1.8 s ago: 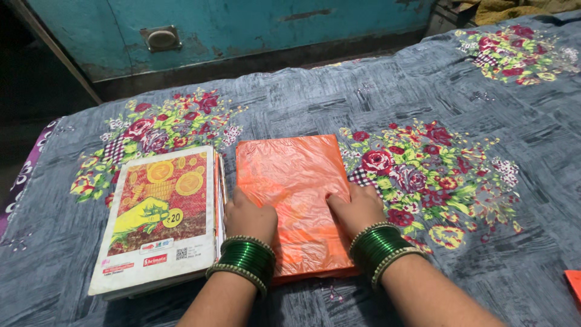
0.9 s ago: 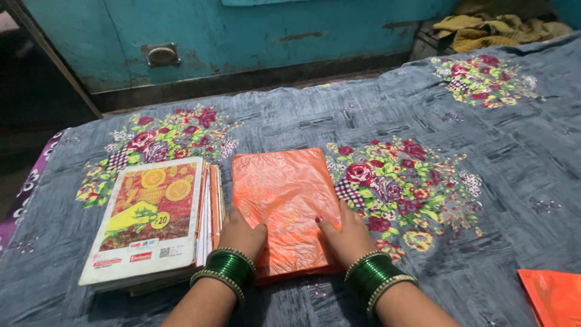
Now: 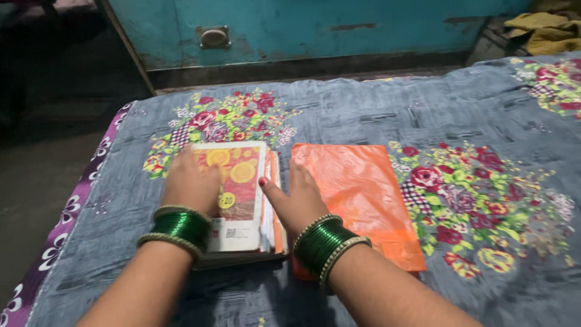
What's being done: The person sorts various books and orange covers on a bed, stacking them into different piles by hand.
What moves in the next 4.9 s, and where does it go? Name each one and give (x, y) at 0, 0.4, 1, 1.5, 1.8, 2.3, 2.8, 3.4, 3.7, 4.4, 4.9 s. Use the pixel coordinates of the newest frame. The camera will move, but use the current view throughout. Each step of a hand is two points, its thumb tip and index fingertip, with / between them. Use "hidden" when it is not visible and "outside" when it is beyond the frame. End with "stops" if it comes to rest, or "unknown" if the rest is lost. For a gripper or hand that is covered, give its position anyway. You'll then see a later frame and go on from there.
left hand: (218, 167)/(189, 147) (195, 195)/(184, 203) (213, 200)/(178, 180) (244, 227)/(229, 202) (342, 257)/(332, 219) outside outside outside outside outside outside
right hand: (264, 184)/(296, 161) (239, 204)/(278, 182) (249, 203)/(288, 175) (359, 267)/(390, 223) (523, 315)/(554, 258) outside outside outside outside outside outside

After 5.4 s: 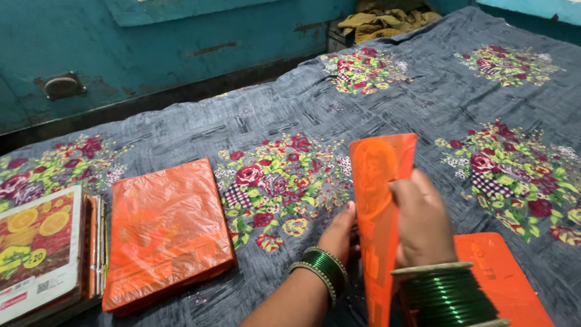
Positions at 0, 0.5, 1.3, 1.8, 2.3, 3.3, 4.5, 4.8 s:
orange plastic-covered Hindi book: (379, 227) (364, 227) (273, 195) (193, 210) (160, 212) (147, 218) (162, 222) (161, 221)
left hand: (350, 205)/(364, 207) (309, 198)/(321, 202) (228, 185)/(224, 173) (144, 202)/(138, 188) (109, 206)/(105, 191) (91, 220)/(86, 208) (116, 233)/(94, 210) (117, 232)/(92, 211)
right hand: (397, 184)/(388, 175) (420, 178)/(395, 168) (323, 220)/(327, 194) (243, 219)/(248, 192) (215, 224)/(219, 197) (193, 239)/(202, 207) (189, 252)/(195, 210) (186, 247)/(196, 207)

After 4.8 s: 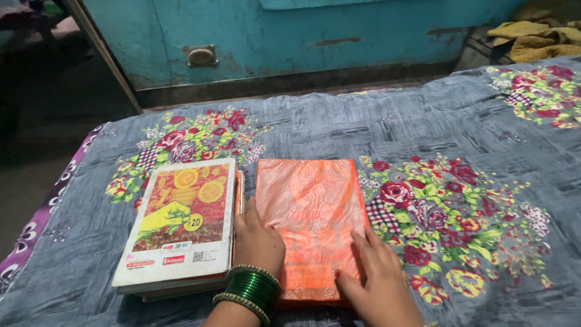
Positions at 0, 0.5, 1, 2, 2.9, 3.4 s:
white notebook with red and yellow coin picture: (180, 221) (180, 221) (180, 221) (180, 221) (158, 221) (173, 218)
orange plastic-covered Hindi book: (311, 229) (308, 226) (312, 231) (309, 226) (292, 229) (294, 223)
left hand: (269, 229)/(249, 199) (272, 210)/(244, 204) (267, 205)/(249, 207) (259, 207)/(238, 200) (232, 183)/(215, 170) (106, 203)/(107, 202)
right hand: (341, 271)/(357, 227) (338, 201)/(342, 192) (347, 204)/(353, 194) (359, 217)/(371, 201) (312, 193)/(335, 173) (221, 192)/(240, 178)

